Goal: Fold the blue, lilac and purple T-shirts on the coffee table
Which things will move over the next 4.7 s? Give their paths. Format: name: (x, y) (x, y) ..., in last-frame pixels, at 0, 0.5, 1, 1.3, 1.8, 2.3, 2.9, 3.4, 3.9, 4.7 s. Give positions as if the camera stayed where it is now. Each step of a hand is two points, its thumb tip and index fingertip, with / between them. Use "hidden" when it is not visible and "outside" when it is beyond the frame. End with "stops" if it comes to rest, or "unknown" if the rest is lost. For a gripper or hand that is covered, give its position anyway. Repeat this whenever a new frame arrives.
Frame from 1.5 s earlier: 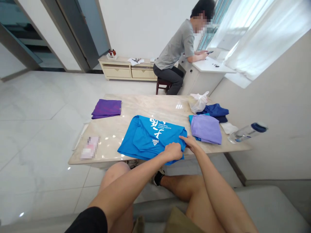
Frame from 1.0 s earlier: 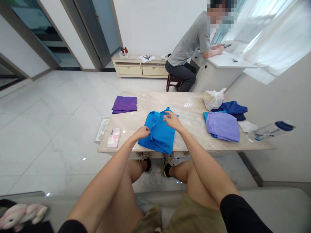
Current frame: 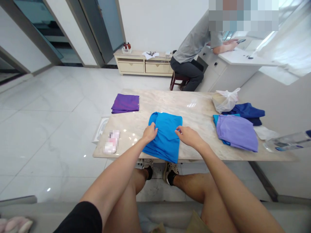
bright blue T-shirt with white print: (164, 136) (158, 135) (160, 137) (162, 137) (158, 136) (158, 135) (159, 138) (162, 136) (178, 123) (180, 144)
left hand: (156, 129)/(155, 128) (145, 131)/(143, 129) (149, 139)/(147, 138) (152, 145)/(150, 141) (144, 145)/(144, 140) (141, 144)/(140, 145) (149, 131)/(147, 133) (159, 132)/(152, 133) (169, 116)/(164, 118) (160, 131)/(156, 130)
right hand: (175, 131)/(176, 132) (173, 133)/(174, 133) (170, 124)/(170, 123) (163, 119)/(165, 118) (163, 122)/(163, 120) (171, 154)/(170, 156) (168, 138)/(175, 141) (172, 134)/(173, 136) (198, 121)/(196, 121) (198, 136)/(200, 136)

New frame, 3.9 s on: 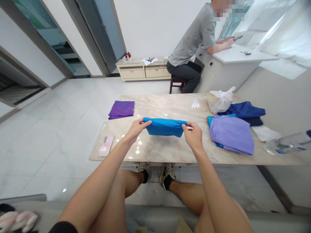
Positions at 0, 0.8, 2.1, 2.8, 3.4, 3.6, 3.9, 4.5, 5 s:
bright blue T-shirt with white print: (165, 127) (169, 148) (149, 141) (107, 110) (121, 109) stops
left hand: (153, 121)/(151, 122) (149, 135)/(146, 134) (146, 139)/(141, 140) (91, 102)/(88, 104) (103, 168)/(108, 165) (107, 199)/(115, 190) (131, 187)/(137, 179) (164, 150)/(164, 149) (165, 147)/(165, 145)
right hand: (183, 125)/(183, 124) (187, 139)/(189, 139) (194, 144)/(194, 143) (191, 146)/(191, 142) (179, 145)/(179, 143) (178, 152)/(178, 149) (195, 157)/(192, 154) (209, 143)/(210, 140) (207, 140)/(211, 134)

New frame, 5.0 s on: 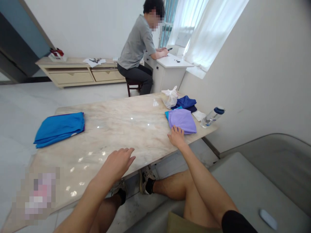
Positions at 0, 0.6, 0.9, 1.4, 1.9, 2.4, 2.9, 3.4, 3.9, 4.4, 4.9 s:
lilac T-shirt: (182, 121) (122, 147) (121, 159) (124, 167) (127, 170) (141, 170) (149, 184) (155, 203) (133, 160) (158, 183) outside
left hand: (132, 157)/(133, 154) (117, 153)/(115, 138) (120, 153)/(115, 136) (122, 157)/(123, 156) (130, 164)/(139, 159) (131, 161)/(133, 154) (140, 231)/(136, 209) unknown
right hand: (169, 134)/(170, 127) (142, 143)/(137, 141) (143, 149)/(139, 146) (146, 156)/(138, 155) (134, 163)/(134, 152) (139, 160)/(140, 161) outside/(134, 213) unknown

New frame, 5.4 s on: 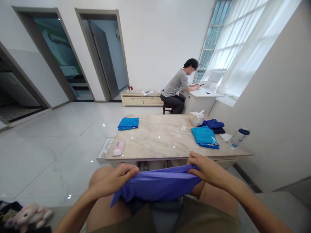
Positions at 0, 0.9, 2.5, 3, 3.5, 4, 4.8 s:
lilac T-shirt: (156, 184) (162, 174) (158, 154) (161, 122) (158, 136) (159, 138) (159, 138)
left hand: (141, 170)/(133, 183) (140, 155)/(130, 160) (134, 99)/(125, 109) (135, 126)/(132, 126) (142, 153)/(141, 151) (142, 150)/(143, 144) (126, 190)/(132, 180)
right hand: (188, 170)/(190, 171) (193, 148)/(200, 159) (196, 108)/(201, 114) (200, 119)/(194, 115) (179, 147)/(177, 146) (173, 148)/(173, 142) (198, 193)/(197, 178)

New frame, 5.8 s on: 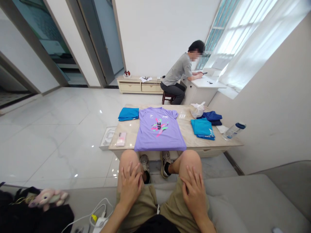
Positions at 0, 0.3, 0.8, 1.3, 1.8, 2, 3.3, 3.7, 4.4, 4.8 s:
lilac T-shirt: (159, 129) (159, 129) (159, 129) (159, 129) (159, 129) (159, 129) (159, 129) (159, 131) (162, 137) (162, 137)
left hand: (139, 177)/(143, 176) (141, 181)/(147, 176) (146, 168)/(139, 155) (144, 172)/(137, 159) (138, 170)/(130, 159) (134, 173)/(125, 161) (146, 139)/(147, 137) (150, 134)/(151, 130) (148, 138)/(149, 134) (146, 140)/(149, 134)
right hand: (185, 184)/(180, 179) (182, 181)/(177, 175) (190, 181)/(186, 176) (185, 184)/(180, 180) (182, 178)/(179, 176) (181, 182)/(177, 180) (175, 141)/(173, 137) (174, 136)/(173, 131) (187, 128)/(186, 129) (185, 124)/(186, 125)

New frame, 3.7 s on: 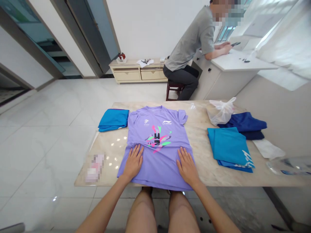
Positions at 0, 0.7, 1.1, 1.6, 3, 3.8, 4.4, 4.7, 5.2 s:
lilac T-shirt: (156, 146) (161, 156) (161, 155) stops
left hand: (141, 155)/(144, 146) (136, 164)/(139, 154) stops
right hand: (178, 159)/(177, 149) (201, 147)/(199, 147) (198, 134)/(198, 135) (206, 144)/(207, 145) (202, 140)/(207, 142) (178, 151)/(178, 142) (177, 155)/(175, 155) (179, 150)/(177, 148) (168, 139)/(167, 140)

